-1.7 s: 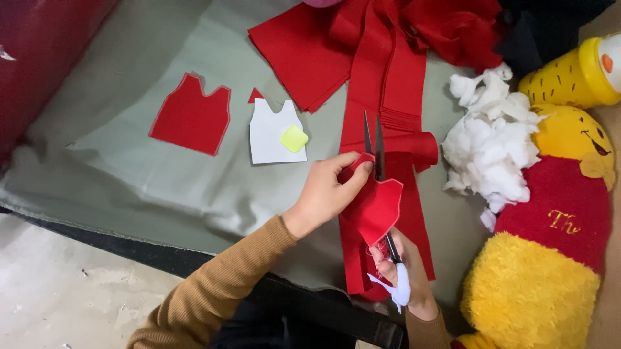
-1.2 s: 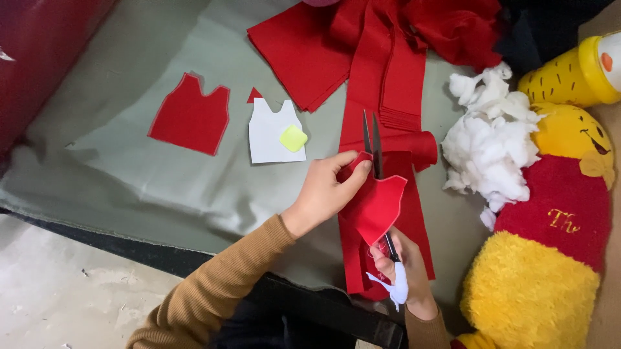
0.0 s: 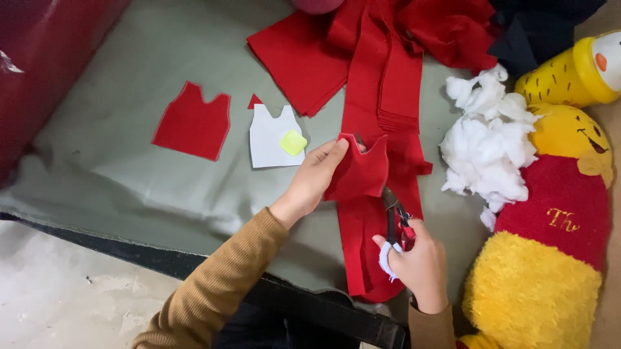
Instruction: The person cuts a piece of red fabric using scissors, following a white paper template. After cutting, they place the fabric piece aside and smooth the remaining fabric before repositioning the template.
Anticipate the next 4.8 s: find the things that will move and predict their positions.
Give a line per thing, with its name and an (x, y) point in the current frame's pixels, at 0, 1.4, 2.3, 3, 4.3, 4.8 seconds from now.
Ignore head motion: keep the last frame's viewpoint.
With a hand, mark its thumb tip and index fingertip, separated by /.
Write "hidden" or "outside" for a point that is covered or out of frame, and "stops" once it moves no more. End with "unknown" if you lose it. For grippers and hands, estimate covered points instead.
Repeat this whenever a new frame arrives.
scissors with wrapped handles: (392, 203) (383, 192) (433, 192) (442, 187) (444, 182) (444, 182)
red vest-shaped fabric piece: (359, 172) (196, 122) (184, 123) stops
long red fabric strip: (369, 213) (369, 213) (369, 213) (378, 198) (390, 209) (372, 194)
left hand: (342, 143)/(362, 152) (194, 105)/(167, 72) (300, 160)/(290, 129) (326, 204)/(315, 192) (364, 217)/(377, 208) (337, 199)/(327, 154)
right hand: (379, 239)/(404, 226) (378, 237)/(405, 213) (414, 232)/(435, 224) (425, 220)/(449, 215) (395, 212)/(413, 196) (385, 212)/(387, 199)

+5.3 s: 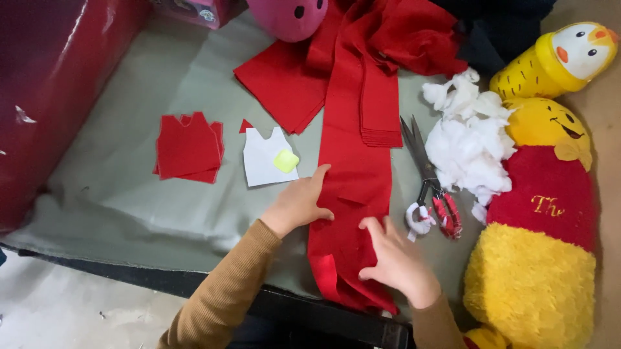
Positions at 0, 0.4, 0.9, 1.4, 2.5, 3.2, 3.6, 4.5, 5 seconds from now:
long red fabric strip: (353, 191) (352, 190) (352, 191) (356, 196) (352, 192) (359, 198) (363, 209) (365, 210) (364, 204)
left hand: (329, 220)/(325, 165) (327, 228)/(327, 176) (334, 199)/(330, 162) (329, 219)/(327, 170) (335, 148)/(327, 125) (354, 186)/(356, 150) (353, 187)/(350, 148) (357, 189)/(354, 151) (358, 210)/(346, 162)
right hand: (367, 277)/(363, 229) (346, 238)/(364, 204) (366, 194)/(391, 174) (383, 206)/(408, 182) (376, 161)/(387, 172) (361, 165)/(368, 143) (362, 169)/(378, 147) (367, 169)/(388, 151) (368, 169)/(387, 149)

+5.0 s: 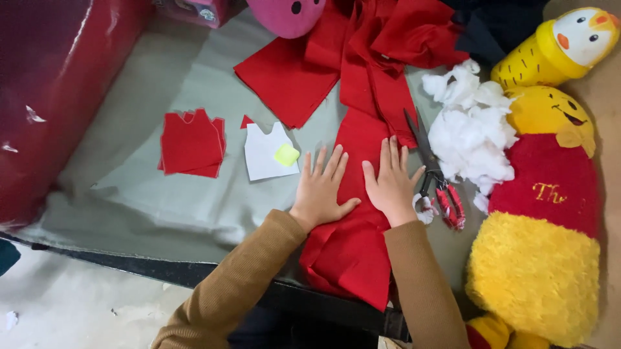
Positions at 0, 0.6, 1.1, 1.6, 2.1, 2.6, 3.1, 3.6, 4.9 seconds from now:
long red fabric strip: (357, 189) (374, 202) (374, 202) (374, 202) (374, 202) (374, 202) (373, 205) (368, 207) (365, 211)
white paper vest template: (269, 152) (271, 146) (275, 140) (353, 159) (363, 183) (359, 182) stops
yellow tailor's chalk: (286, 155) (286, 155) (287, 162) (373, 221) (393, 209) (389, 239) (380, 250) (393, 262) (383, 208)
left hand: (358, 201)/(345, 155) (274, 156)/(243, 137) (271, 153)/(250, 126) (344, 168)/(332, 140) (357, 207)/(348, 159) (363, 222)/(350, 192) (345, 224)/(349, 191) (339, 243)/(351, 191) (324, 241)/(350, 190)
right hand: (366, 161)/(386, 142) (346, 169)/(349, 150) (285, 169)/(286, 158) (379, 221)/(370, 206) (388, 221)/(386, 203) (392, 233)/(390, 234) (364, 259)/(356, 236) (376, 274)/(369, 263) (362, 209)/(366, 181)

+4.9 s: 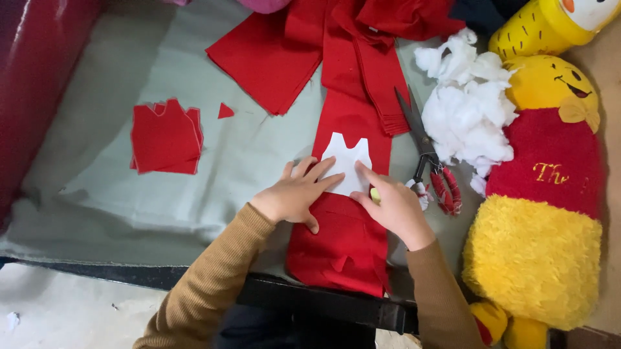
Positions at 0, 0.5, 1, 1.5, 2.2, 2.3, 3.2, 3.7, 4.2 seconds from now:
white paper vest template: (346, 167) (347, 178) (346, 181) stops
left hand: (313, 233)/(339, 176) (324, 200)/(339, 175) stops
right hand: (353, 196)/(357, 165) (356, 206)/(360, 177) (361, 204)/(360, 180) stops

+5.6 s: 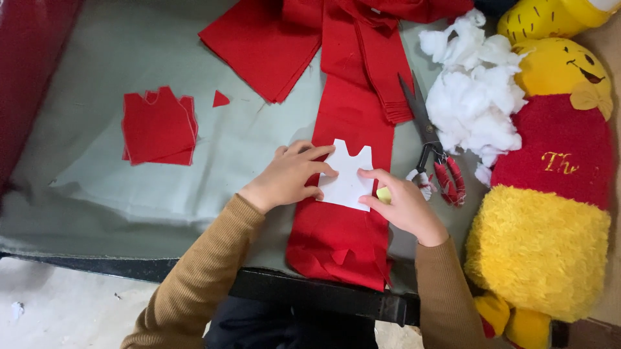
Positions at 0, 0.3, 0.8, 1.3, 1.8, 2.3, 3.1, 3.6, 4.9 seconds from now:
yellow tailor's chalk: (384, 194) (384, 194) (385, 194) (383, 195) (395, 195) (402, 160) (397, 163) (398, 164) (387, 173)
left hand: (321, 195)/(332, 178) (322, 196)/(332, 178) (322, 196)/(332, 178) (315, 201)/(336, 184) (353, 197)/(354, 180) (352, 195)/(354, 176) (349, 189)/(363, 172) (347, 186)/(364, 175) (347, 196)/(364, 173)
right hand: (360, 198)/(360, 173) (361, 197)/(360, 173) (361, 199)/(360, 174) (358, 198)/(358, 175) (390, 179)/(377, 162) (399, 166)/(409, 154) (397, 164)/(407, 156) (397, 165)/(406, 156) (390, 169)/(389, 166)

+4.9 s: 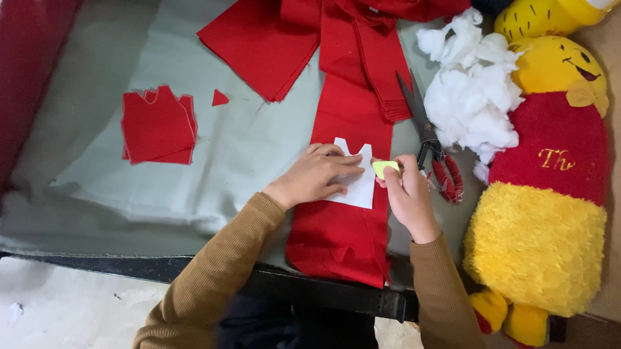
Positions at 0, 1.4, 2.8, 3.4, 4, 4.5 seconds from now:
yellow tailor's chalk: (385, 170) (391, 148) (384, 141) (385, 140) (382, 141) (383, 148)
left hand: (346, 193)/(363, 170) (357, 189)/(364, 166) stops
right hand: (389, 165)/(388, 162) (391, 145)/(394, 146) (382, 138)/(388, 139) (383, 137)/(389, 140) (379, 137)/(385, 139) (381, 147)/(383, 148)

